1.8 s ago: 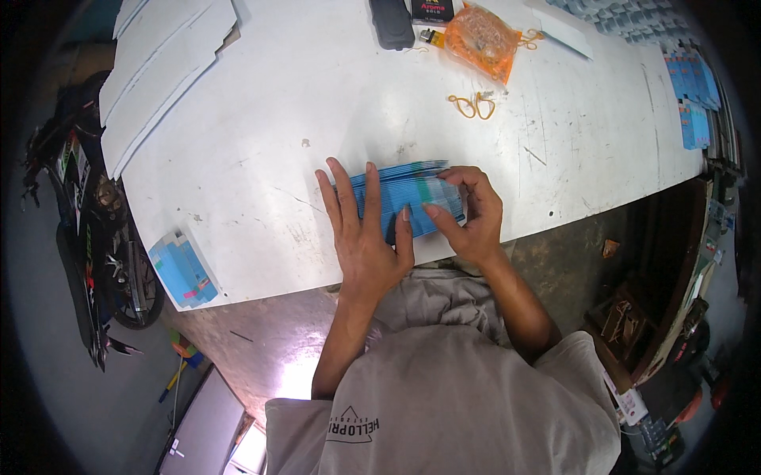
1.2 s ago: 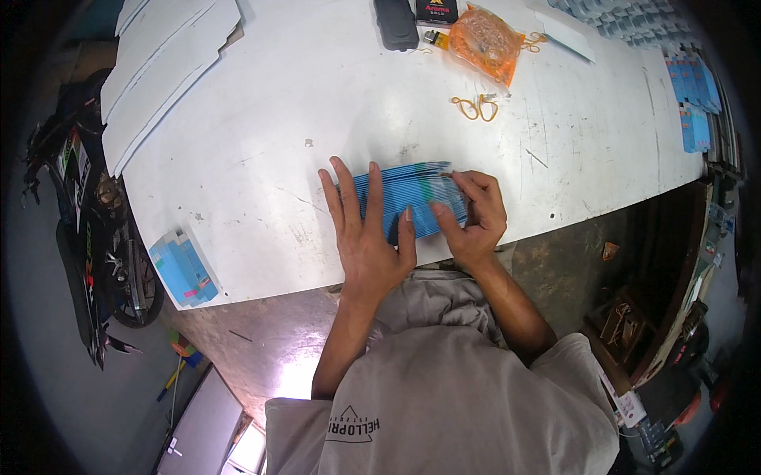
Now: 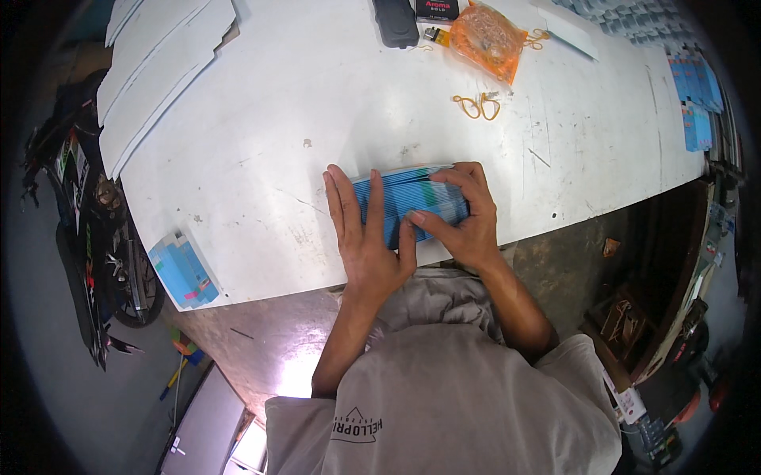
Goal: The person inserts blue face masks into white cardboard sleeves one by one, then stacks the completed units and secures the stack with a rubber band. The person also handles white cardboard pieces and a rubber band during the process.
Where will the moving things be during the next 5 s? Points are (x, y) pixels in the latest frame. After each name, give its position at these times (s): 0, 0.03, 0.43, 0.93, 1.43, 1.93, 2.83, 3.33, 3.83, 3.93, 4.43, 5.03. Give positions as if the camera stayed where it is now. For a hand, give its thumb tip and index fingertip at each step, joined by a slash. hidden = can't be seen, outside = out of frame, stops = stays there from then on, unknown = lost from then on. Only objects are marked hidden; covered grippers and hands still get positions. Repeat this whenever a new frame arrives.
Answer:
stack of blue folded cartons: (405, 204) (406, 203) (402, 206) (390, 202) (412, 193) (410, 192) (249, 209) (205, 246) (190, 268) stops
brown cardboard sheet: hidden hidden hidden hidden hidden hidden hidden hidden hidden hidden (238, 36) (220, 48)
orange bag of rubber bands: (486, 42) (486, 42) (486, 42) (486, 42) (486, 42) (486, 42) (486, 42) (486, 42) (479, 17) outside stops
left hand: (405, 216)/(375, 171) (405, 216)/(374, 170) (370, 263)/(315, 181) (389, 220)/(315, 175) (424, 209)/(368, 167) (423, 205)/(366, 164) (279, 204)/(237, 206) (226, 240)/(180, 253) (227, 253)/(169, 259) (240, 243)/(177, 241) (243, 120)/(213, 120) (379, 232)/(372, 210)
right hand: (418, 214)/(431, 177) (419, 214)/(430, 177) (445, 217)/(463, 137) (490, 182)/(498, 162) (419, 220)/(418, 222) (427, 214)/(425, 217) (484, 176)/(486, 165) (470, 175)/(469, 166) (458, 59)/(485, 17) (461, 40)/(483, 0) (340, 111)/(338, 78) (248, 86)/(262, 42)

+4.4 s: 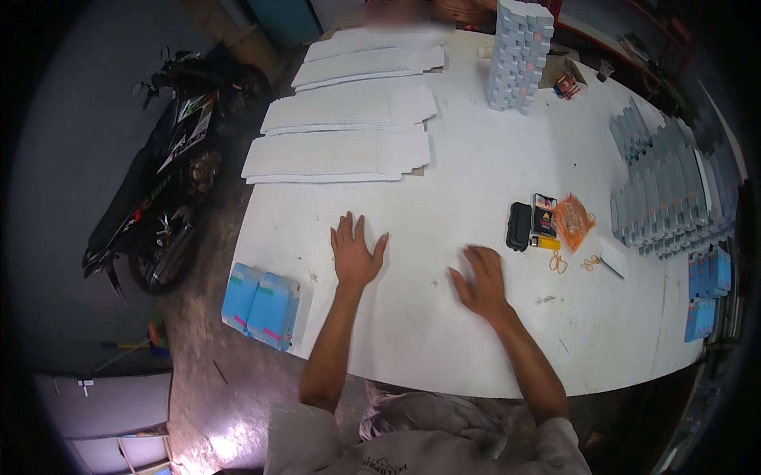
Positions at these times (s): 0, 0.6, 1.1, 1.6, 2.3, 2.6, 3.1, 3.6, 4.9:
row of white carton blanks: (337, 156) (337, 156) (342, 210) (348, 247) (348, 247) (348, 247) (345, 252) (348, 284) (364, 278)
row of white carton blanks: (348, 109) (348, 109) (386, 165) (409, 231) (409, 231) (409, 231) (413, 234) (418, 309) (426, 326)
brown cardboard sheet: (414, 172) (412, 180) (385, 291) (426, 359) (426, 359) (426, 359) (430, 361) (383, 427) (341, 419)
left hand: (383, 234)/(359, 217) (435, 366)/(436, 348) (410, 451)/(426, 435) (368, 344)/(370, 335) (387, 377)/(391, 375) (428, 370)/(421, 358) (452, 340)/(437, 328) (403, 403)/(394, 397) (332, 394)/(331, 384)
right hand: (454, 273)/(465, 250) (401, 214)/(424, 188) (374, 323)/(394, 293) (485, 299)/(486, 290) (410, 361)/(425, 333) (446, 357)/(453, 336) (497, 374)/(503, 364) (518, 335)/(521, 325) (529, 247)/(524, 235)

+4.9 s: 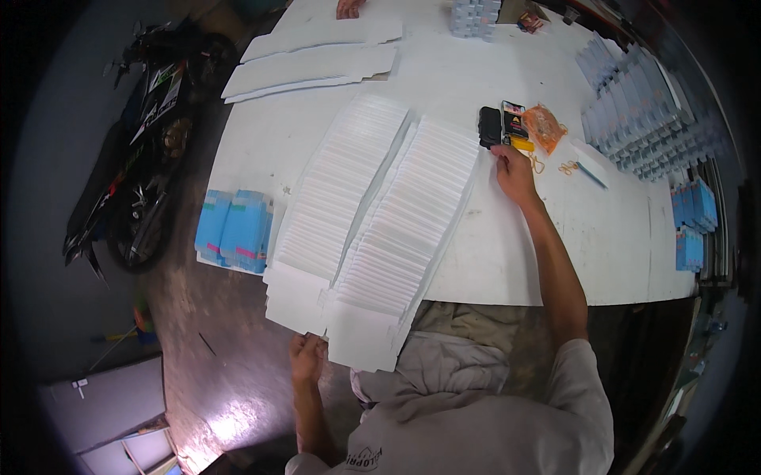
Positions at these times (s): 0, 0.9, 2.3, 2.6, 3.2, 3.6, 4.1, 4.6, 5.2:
row of white carton blanks: (338, 202) (405, 215) (560, 214) (601, 214) (623, 222) (626, 220) (628, 230) (634, 225) (634, 225)
row of white carton blanks: (404, 232) (450, 280) (573, 281) (617, 273) (628, 281) (629, 281) (631, 289) (637, 280) (637, 280)
brown cardboard sheet: (321, 338) (319, 321) (521, 235) (607, 240) (634, 252) (637, 255) (645, 263) (644, 314) (644, 315)
black phone: (490, 127) (485, 100) stops
left hand: (315, 332)/(313, 322) (316, 323)/(314, 307) (441, 252)/(450, 235) (513, 250)/(517, 235) (550, 249)/(552, 237) (550, 253)/(553, 241) (544, 255)/(540, 250) (515, 217)/(513, 214) (517, 217)/(513, 215)
right hand: (502, 158)/(495, 146) (576, 175)/(574, 167) (630, 306)/(632, 300) (593, 339)/(590, 335) (592, 317)/(593, 311) (595, 315)/(596, 309) (600, 323)/(602, 317) (598, 321)/(597, 318) (597, 318)/(596, 314)

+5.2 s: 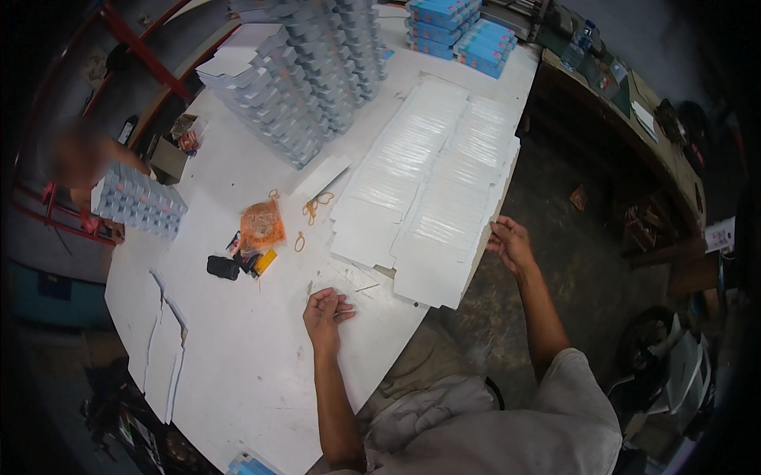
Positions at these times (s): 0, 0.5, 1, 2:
brown cardboard sheet: (487, 232) (486, 231) (493, 241) (614, 284)
right hand: (492, 224)/(489, 218) (491, 223)/(487, 219) (517, 242)/(515, 239) (671, 280)/(667, 273)

